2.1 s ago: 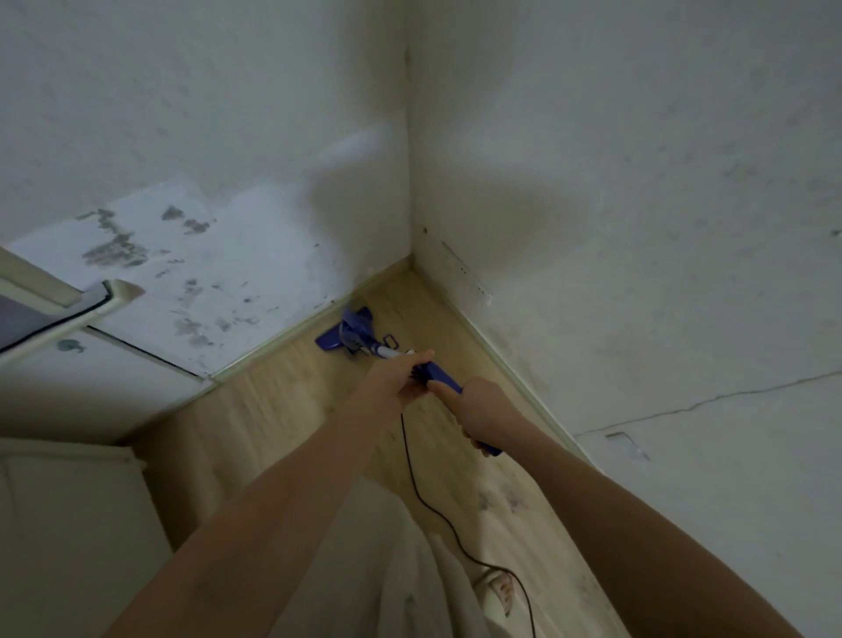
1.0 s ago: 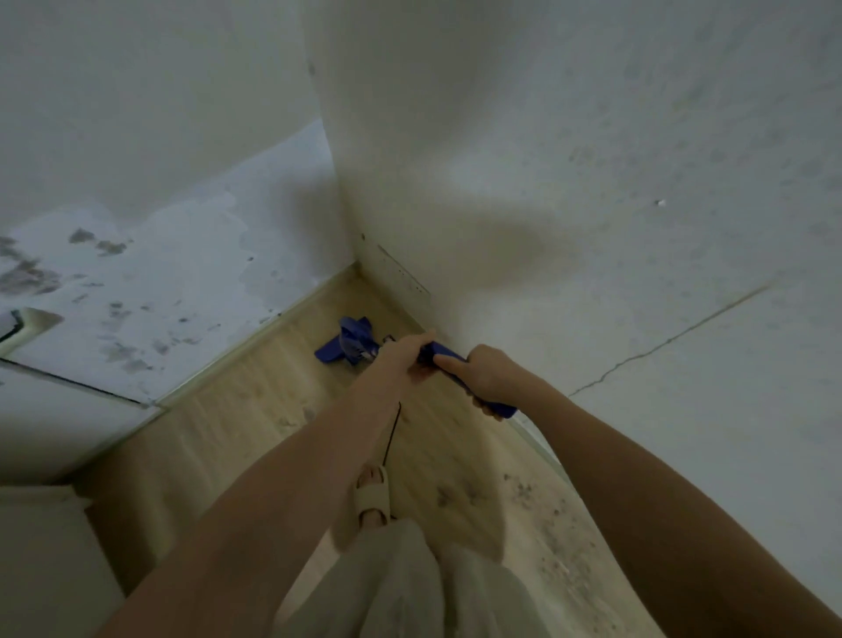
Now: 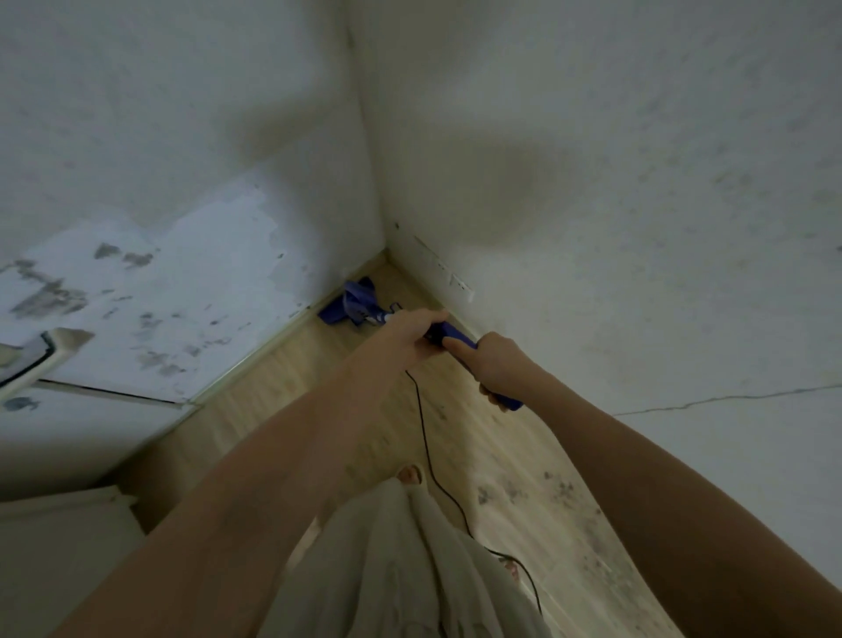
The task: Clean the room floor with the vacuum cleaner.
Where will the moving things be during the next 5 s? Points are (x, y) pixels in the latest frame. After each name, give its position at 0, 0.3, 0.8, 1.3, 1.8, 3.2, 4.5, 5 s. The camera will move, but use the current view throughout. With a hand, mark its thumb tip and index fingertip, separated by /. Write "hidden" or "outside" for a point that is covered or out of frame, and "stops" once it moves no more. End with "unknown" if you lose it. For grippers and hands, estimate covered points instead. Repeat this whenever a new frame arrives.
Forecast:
blue corded stick vacuum cleaner: (372, 312) (387, 340) (388, 329) (377, 321) (418, 345) (429, 286) (390, 341) (338, 419)
left hand: (451, 316)/(443, 322) (470, 335)/(465, 341) (456, 329)/(437, 333) (444, 318)/(431, 324) (500, 346)/(480, 350) (496, 308)/(486, 310) (446, 389)/(443, 389) (355, 434)/(354, 429)
right hand: (444, 339)/(474, 373) (466, 356)/(501, 394) (452, 356)/(485, 390) (437, 345)/(467, 376) (501, 374)/(535, 406) (496, 323)/(525, 354) (432, 413)/(445, 455) (308, 472)/(314, 511)

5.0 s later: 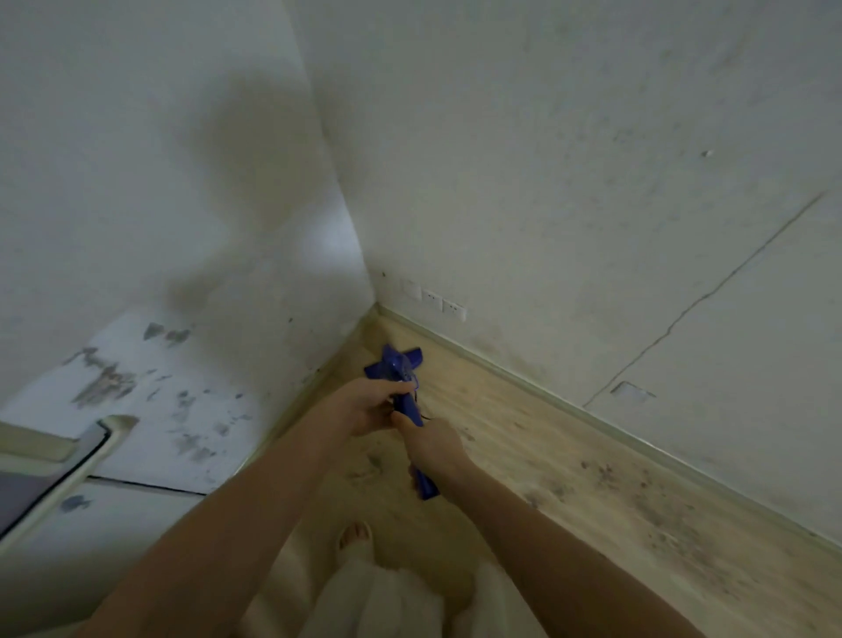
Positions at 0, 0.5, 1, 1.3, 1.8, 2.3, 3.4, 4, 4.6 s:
blue corded stick vacuum cleaner: (401, 375) (286, 342) (206, 354) (197, 358) (186, 317) (203, 284) (198, 285) (183, 295) (182, 291)
left hand: (416, 388)/(411, 396) (313, 365)/(319, 371) (218, 373)/(230, 383) (222, 384)/(233, 390) (198, 349)/(211, 356) (209, 304)/(210, 313) (205, 303)/(217, 316) (195, 315)/(202, 326) (196, 303)/(217, 326)
right hand: (392, 412)/(406, 440) (261, 397)/(279, 413) (158, 396)/(158, 416) (163, 406)/(164, 429) (142, 356)/(148, 378) (164, 306)/(147, 324) (163, 305)/(143, 324) (155, 315)/(138, 341) (159, 308)/(139, 327)

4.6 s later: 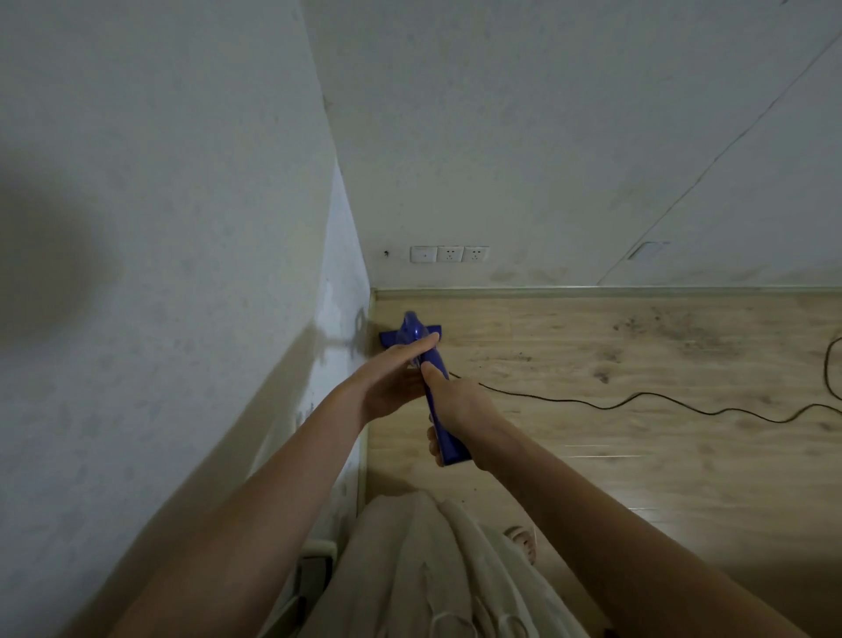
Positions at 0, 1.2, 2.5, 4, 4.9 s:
blue corded stick vacuum cleaner: (416, 335) (491, 346) (602, 320) (569, 335) (590, 333)
left hand: (442, 340)/(448, 356) (557, 367)/(535, 377) (608, 335)/(593, 351) (610, 361)/(591, 371) (648, 362)/(636, 367)
right hand: (429, 364)/(428, 396) (542, 386)/(537, 428) (600, 353)/(604, 379) (594, 384)/(594, 424) (648, 378)/(654, 423)

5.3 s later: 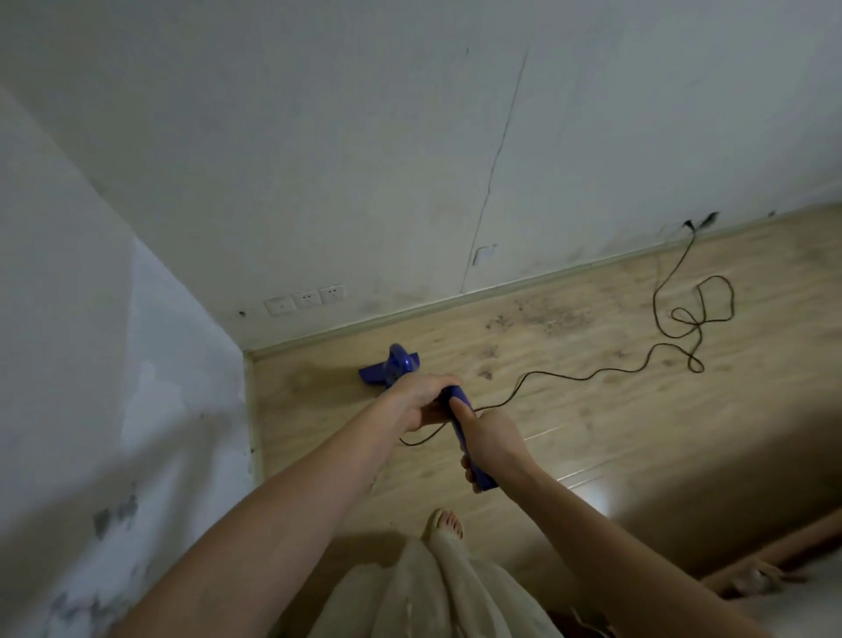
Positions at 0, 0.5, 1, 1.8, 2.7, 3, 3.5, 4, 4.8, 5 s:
blue corded stick vacuum cleaner: (401, 368) (412, 362) (452, 296) (469, 301) (471, 320) (478, 332) (469, 329) (514, 345) (549, 268) (560, 257)
left hand: (464, 382)/(458, 389) (464, 380)/(459, 387) (480, 309)/(476, 320) (502, 309)/(499, 322) (513, 348)/(504, 351) (526, 357)/(518, 363) (509, 356)/(505, 358) (574, 363)/(566, 367) (581, 282)/(572, 297) (584, 271)/(574, 286)
right hand: (452, 398)/(457, 439) (451, 393)/(453, 433) (474, 323)/(476, 353) (500, 322)/(503, 358) (514, 377)/(521, 391) (532, 390)/(534, 399) (503, 380)/(509, 397) (571, 382)/(578, 403) (579, 294)/(581, 313) (584, 283)/(592, 294)

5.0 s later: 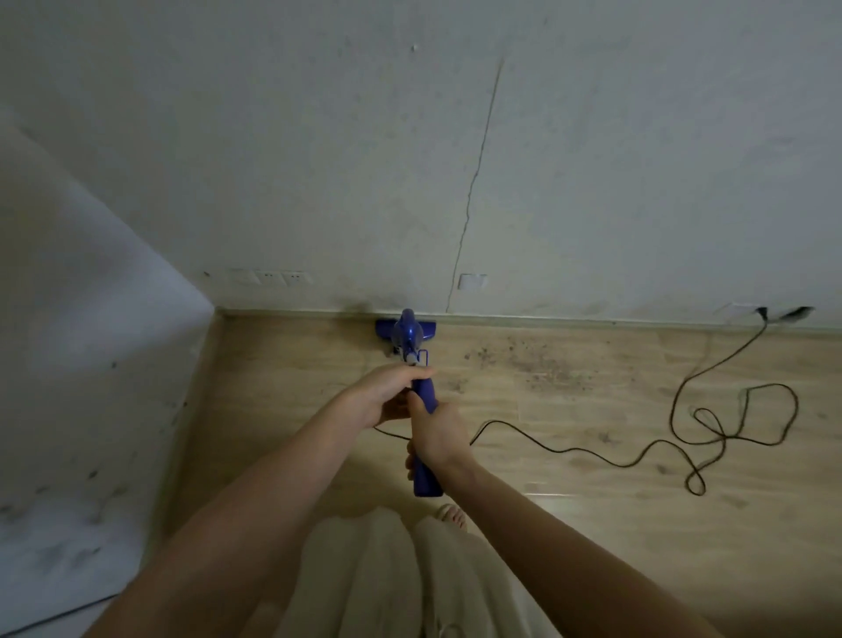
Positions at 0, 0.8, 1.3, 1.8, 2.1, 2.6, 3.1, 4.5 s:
blue corded stick vacuum cleaner: (410, 346) (394, 441) (396, 399) (399, 429) (405, 405) (405, 389) (453, 414) (565, 375)
left hand: (439, 371)/(435, 382) (453, 487)/(448, 487) (434, 437)/(430, 442) (435, 454)/(431, 462) (439, 447)/(439, 444) (434, 423)/(430, 431) (516, 444)/(505, 445) (590, 409)/(577, 412)
right hand: (413, 392)/(411, 412) (419, 525)/(418, 562) (402, 468)/(406, 498) (404, 488)/(405, 504) (414, 476)/(416, 514) (406, 451)/(408, 481) (490, 474)/(497, 512) (575, 439)/(581, 473)

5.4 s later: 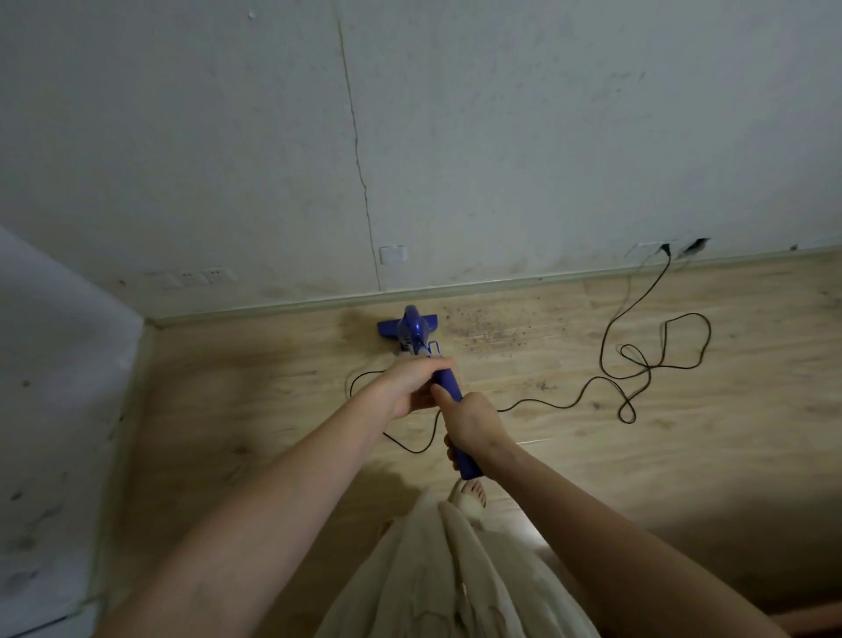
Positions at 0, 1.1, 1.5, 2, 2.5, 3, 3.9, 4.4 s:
blue corded stick vacuum cleaner: (418, 341) (428, 326) (427, 311) (433, 312) (467, 359) (481, 344) (540, 276) (583, 296)
left hand: (458, 362)/(454, 371) (468, 350)/(466, 361) (464, 340)/(461, 347) (479, 337)/(472, 348) (540, 376)/(530, 381) (523, 374)/(513, 374) (561, 314)/(553, 318) (616, 326)/(607, 329)
right hand: (437, 385)/(443, 416) (453, 373)/(464, 404) (446, 361)/(456, 391) (459, 360)/(475, 389) (528, 393)/(539, 430) (508, 388)/(512, 424) (557, 323)/(561, 354) (611, 338)/(621, 370)

